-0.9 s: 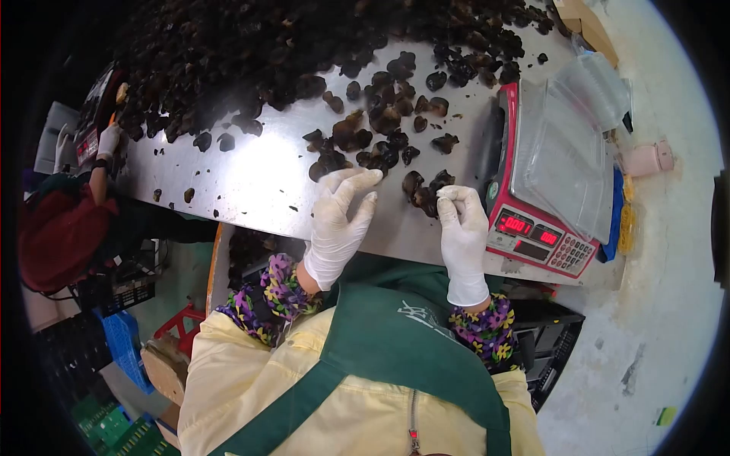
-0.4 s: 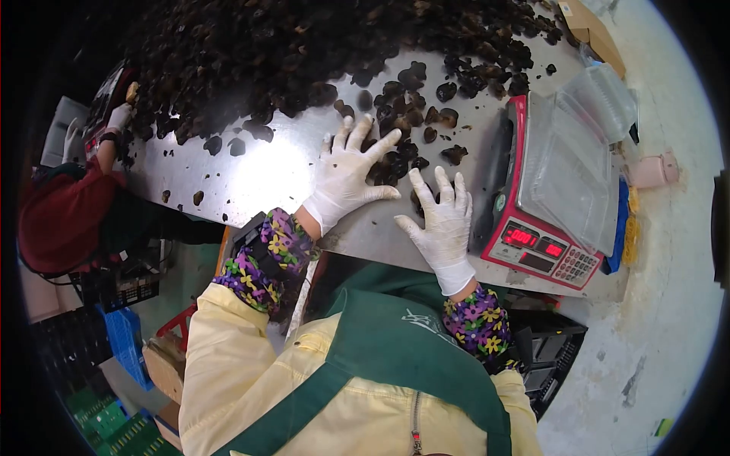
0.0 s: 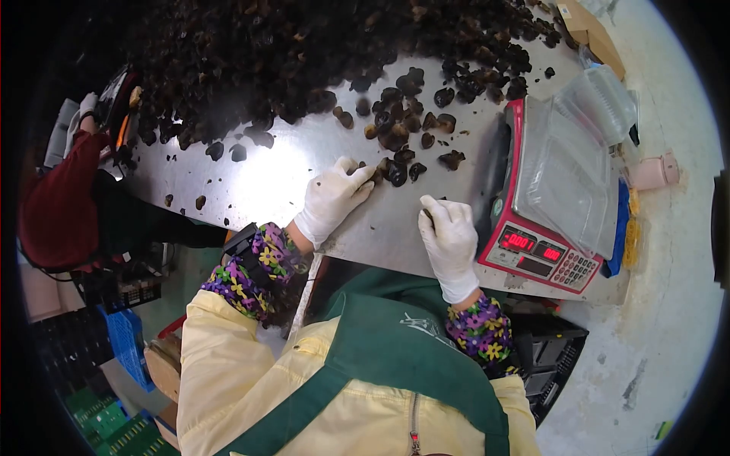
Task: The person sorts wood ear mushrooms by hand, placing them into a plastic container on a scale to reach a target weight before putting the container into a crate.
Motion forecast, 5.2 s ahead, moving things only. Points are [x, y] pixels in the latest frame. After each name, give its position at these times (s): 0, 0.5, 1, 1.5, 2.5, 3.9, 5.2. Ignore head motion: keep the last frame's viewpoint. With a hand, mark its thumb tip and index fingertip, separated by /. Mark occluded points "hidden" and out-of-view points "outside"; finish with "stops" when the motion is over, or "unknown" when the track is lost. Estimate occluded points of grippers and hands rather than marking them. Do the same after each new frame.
small handful of wood ear mushrooms: [431, 217] [571, 204] hidden hidden hidden hidden hidden
handful of wood ear mushrooms: [363, 176] [481, 154] [588, 216] hidden hidden hidden hidden
handful of wood ear mushrooms: hidden hidden [409, 120] [409, 120] [401, 141] hidden hidden
handful of wood ear mushrooms: hidden hidden hidden hidden hidden [422, 118] [488, 149]
left hand: [368, 186]/[371, 169] [493, 163]/[505, 139] [581, 231]/[600, 210] [420, 91]/[422, 59] [408, 141]/[416, 125] [427, 115]/[431, 97] [492, 158]/[500, 149]
right hand: [424, 214]/[426, 197] [575, 200]/[586, 184] [562, 276]/[569, 270] [418, 259]/[417, 251] [417, 251]/[416, 244] [422, 251]/[423, 241] [425, 254]/[429, 248]

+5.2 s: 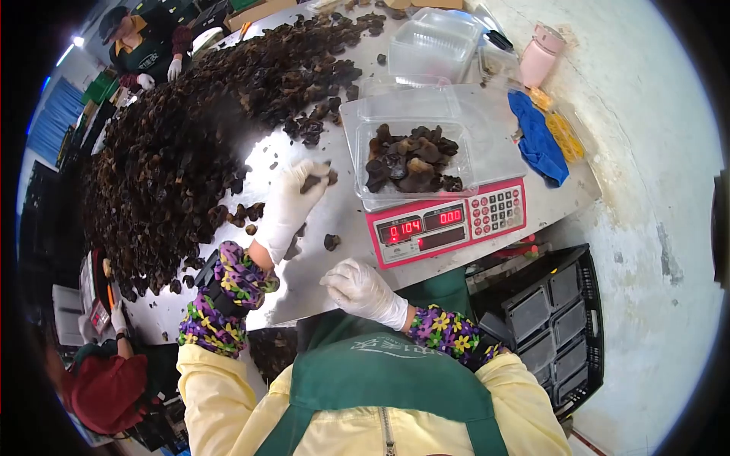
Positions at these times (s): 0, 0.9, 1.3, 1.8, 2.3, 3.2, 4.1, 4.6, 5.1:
small handful of wood ear mushrooms: hidden [239, 216] [250, 215] [258, 268] [261, 257] [411, 152] hidden hidden hidden
small handful of wood ear mushrooms: [284, 238] [284, 238] [283, 244] [317, 248] [315, 249] hidden hidden hidden hidden
left hand: [326, 183]/[327, 172] [239, 256]/[227, 237] [257, 223]/[250, 203] [280, 274]/[255, 238] [276, 252]/[270, 238] [418, 162]/[419, 120] [299, 199]/[299, 182] [349, 189]/[348, 172] [347, 180]/[358, 176]
right hand: [330, 288]/[327, 282] [328, 272]/[316, 255] [284, 254]/[269, 218] [313, 269]/[304, 227] [313, 254]/[306, 244] [484, 156]/[488, 132] [483, 144]/[480, 122] [478, 113]/[469, 106] [484, 136]/[477, 120]

